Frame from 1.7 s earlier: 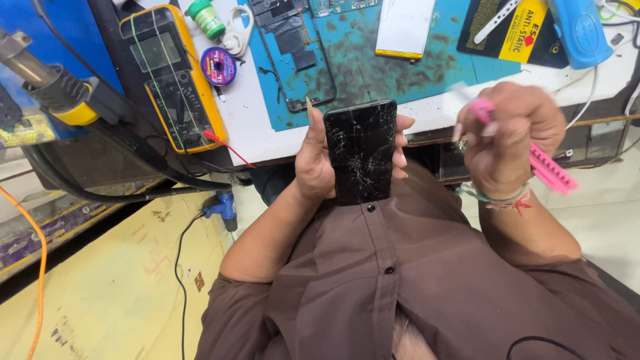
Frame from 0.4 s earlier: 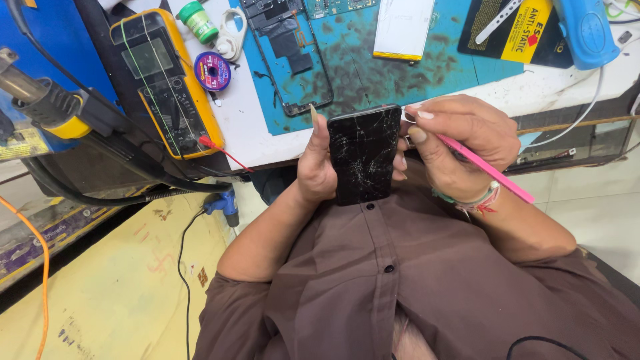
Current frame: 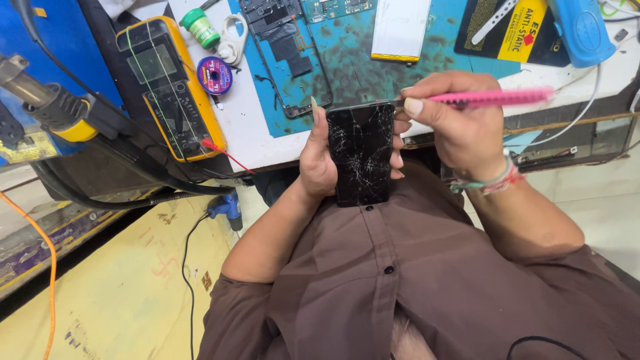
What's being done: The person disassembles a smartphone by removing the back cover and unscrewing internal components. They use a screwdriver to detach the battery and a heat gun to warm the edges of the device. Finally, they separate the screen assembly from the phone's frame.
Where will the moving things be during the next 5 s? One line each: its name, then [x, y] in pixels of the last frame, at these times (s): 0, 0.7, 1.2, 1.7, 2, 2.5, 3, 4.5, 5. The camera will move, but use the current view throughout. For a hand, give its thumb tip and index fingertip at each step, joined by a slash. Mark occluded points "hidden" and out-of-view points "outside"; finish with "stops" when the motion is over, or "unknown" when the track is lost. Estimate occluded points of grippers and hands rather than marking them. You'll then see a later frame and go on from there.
phone frame: [361, 152] [365, 148] [364, 133] [229, 77] [209, 81] [212, 115] [208, 121] [200, 117] [173, 124]
cracked phone screen assembly: [361, 155] [366, 154] [367, 171] [350, 144] [357, 124] [367, 114] [364, 114] [367, 115] [427, 95]
pink utility knife: [478, 98] [478, 127] [516, 148] [461, 187] [461, 146] [502, 110] [496, 116] [500, 132] [561, 112]
left hand: [310, 108]/[392, 112] [318, 101]/[391, 114] [310, 100]/[385, 102] [143, 124]/[241, 28] [117, 132]/[193, 28] [133, 176]/[181, 67] [136, 183]/[176, 73] [122, 176]/[161, 73] [108, 186]/[134, 74]
right hand: [413, 105]/[409, 97] [406, 129]/[406, 107] [417, 167]/[418, 154] [422, 150]/[412, 148] [421, 116]/[418, 106] [447, 125]/[418, 118] [431, 112]/[414, 124] [432, 125]/[418, 135] [487, 92]/[481, 114]

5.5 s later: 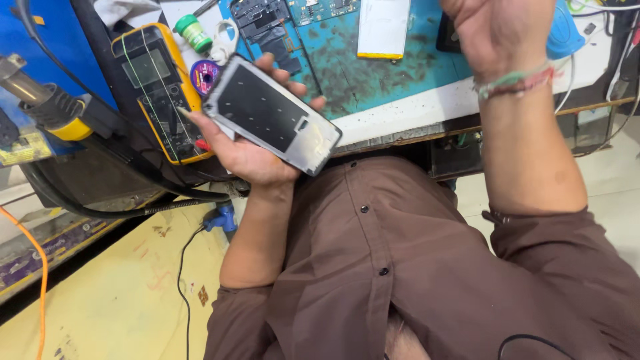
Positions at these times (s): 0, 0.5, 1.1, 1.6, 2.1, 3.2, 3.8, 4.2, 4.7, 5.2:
phone frame: [272, 114] [335, 149] [308, 94] [310, 85] [322, 82] [300, 75] [284, 74] [263, 77] [258, 80] [255, 81]
blue rotary glue remover tool: [563, 30] [563, 30] [606, 43] [471, 148] [393, 170] [394, 164] [389, 164] [381, 163] [377, 162] [374, 162]
left hand: [188, 116]/[265, 64] [287, 117]/[363, 104] [255, 69]/[330, 48] [252, 52]/[340, 44] [260, 31]/[355, 48] [241, 40]/[320, 23] [222, 53]/[297, 31] [204, 77]/[268, 33] [200, 90]/[257, 37] [200, 96]/[251, 43]

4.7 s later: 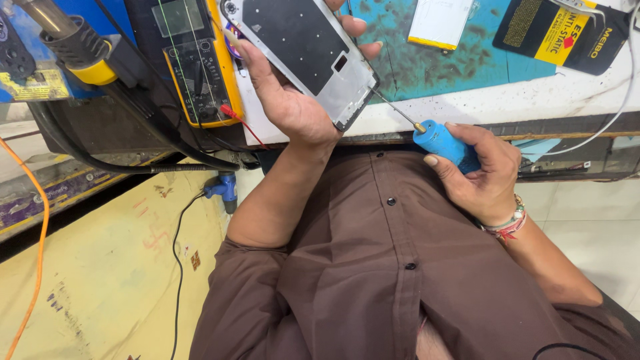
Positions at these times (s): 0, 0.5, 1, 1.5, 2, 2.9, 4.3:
phone frame: [299, 48] [297, 48] [296, 48] [291, 47] [289, 47] [288, 47] [281, 51]
blue rotary glue remover tool: [446, 146] [442, 146] [439, 147] [434, 151] [433, 151] [433, 152] [426, 157]
left hand: [237, 49]/[306, 0] [235, 55]/[300, 5] [233, 57]/[300, 6] [231, 56]/[299, 10] [231, 58]/[293, 10] [230, 60]/[298, 12] [222, 68]/[282, 9]
right hand: [428, 157]/[454, 130] [423, 157]/[450, 130] [421, 159]/[447, 131] [416, 162]/[439, 134] [415, 164]/[436, 134] [415, 164]/[435, 135] [409, 174]/[428, 141]

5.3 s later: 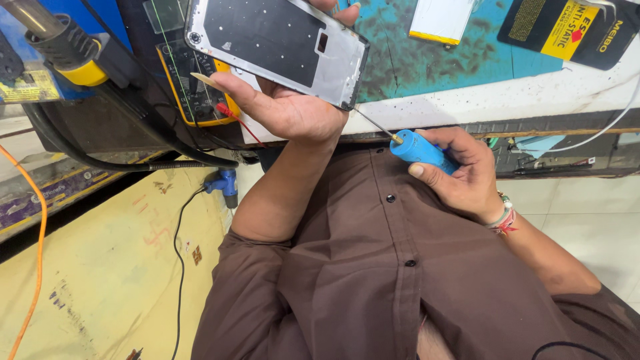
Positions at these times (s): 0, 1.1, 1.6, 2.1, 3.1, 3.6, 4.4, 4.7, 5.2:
phone frame: [276, 44] [280, 45] [284, 49] [291, 50] [311, 52] [318, 52] [315, 50] [311, 50] [269, 49]
blue rotary glue remover tool: [424, 153] [417, 154] [412, 154] [408, 153] [400, 151] [401, 152] [395, 152] [396, 151] [405, 152]
left hand: [215, 79]/[266, 2] [212, 128]/[280, 2] [214, 138]/[289, 2] [221, 142]/[296, 0] [235, 119]/[334, 9] [261, 89]/[341, 9] [271, 93]/[318, 9] [266, 96]/[308, 7] [253, 97]/[288, 41]
right hand: [415, 168]/[422, 139] [405, 172]/[415, 138] [400, 172]/[410, 136] [396, 171]/[406, 136] [389, 170]/[399, 135] [390, 170]/[398, 135] [385, 171]/[391, 137] [387, 170]/[396, 135] [395, 169]/[405, 137]

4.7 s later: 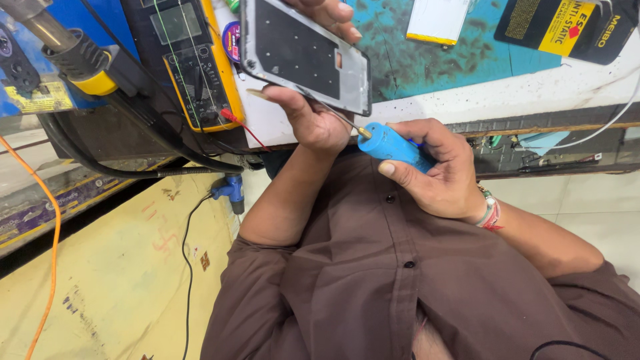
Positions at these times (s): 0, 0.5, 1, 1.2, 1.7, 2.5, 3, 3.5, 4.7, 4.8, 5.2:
phone frame: [305, 54] [266, 54] [274, 55] [279, 55] [294, 64] [295, 56] [319, 50] [327, 49] [320, 30] [316, 26] [307, 20]
blue rotary glue remover tool: [395, 149] [404, 150] [400, 151] [398, 152] [392, 160] [407, 174] [406, 170] [403, 167] [400, 163] [398, 162] [387, 179]
left hand: [264, 99]/[302, 12] [253, 101]/[285, 46] [266, 109]/[281, 37] [273, 113]/[282, 35] [296, 123]/[284, 15] [340, 110]/[256, 23] [361, 95]/[275, 40] [372, 93]/[295, 46] [359, 27]/[298, 42] [355, 21]/[295, 40] [346, 15]/[292, 33]
right hand: [386, 168]/[394, 133] [395, 168]/[404, 135] [389, 171]/[399, 135] [389, 172]/[396, 137] [385, 179]/[389, 143] [395, 195]/[405, 156] [392, 188]/[405, 151] [393, 186]/[403, 148] [392, 180]/[395, 146] [392, 179]/[392, 145] [387, 180]/[372, 160]

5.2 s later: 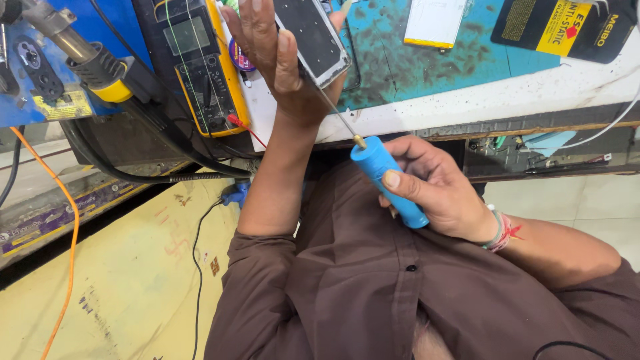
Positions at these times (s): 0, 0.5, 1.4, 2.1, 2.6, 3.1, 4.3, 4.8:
phone frame: [308, 30] [311, 33] [335, 16] [312, 43] [304, 48] [313, 45] stops
blue rotary glue remover tool: [388, 180] [393, 175] [394, 134] [436, 63] [418, 58] stops
white charging cable: [623, 115] [623, 115] [623, 115] [623, 115] [623, 115] outside hidden outside
left hand: [347, 24]/[293, 42] [351, 33]/[304, 56] [371, 51]/[350, 63] [350, 80]/[276, 58] [323, 92]/[281, 73] [438, 116]/[434, 88] [467, 157]/[484, 124] [469, 163]/[489, 131]
right hand: [388, 180]/[373, 162] [394, 169]/[383, 149] [402, 112]/[374, 102] [418, 76]/[437, 43] [506, 103]/[537, 89] outside unknown

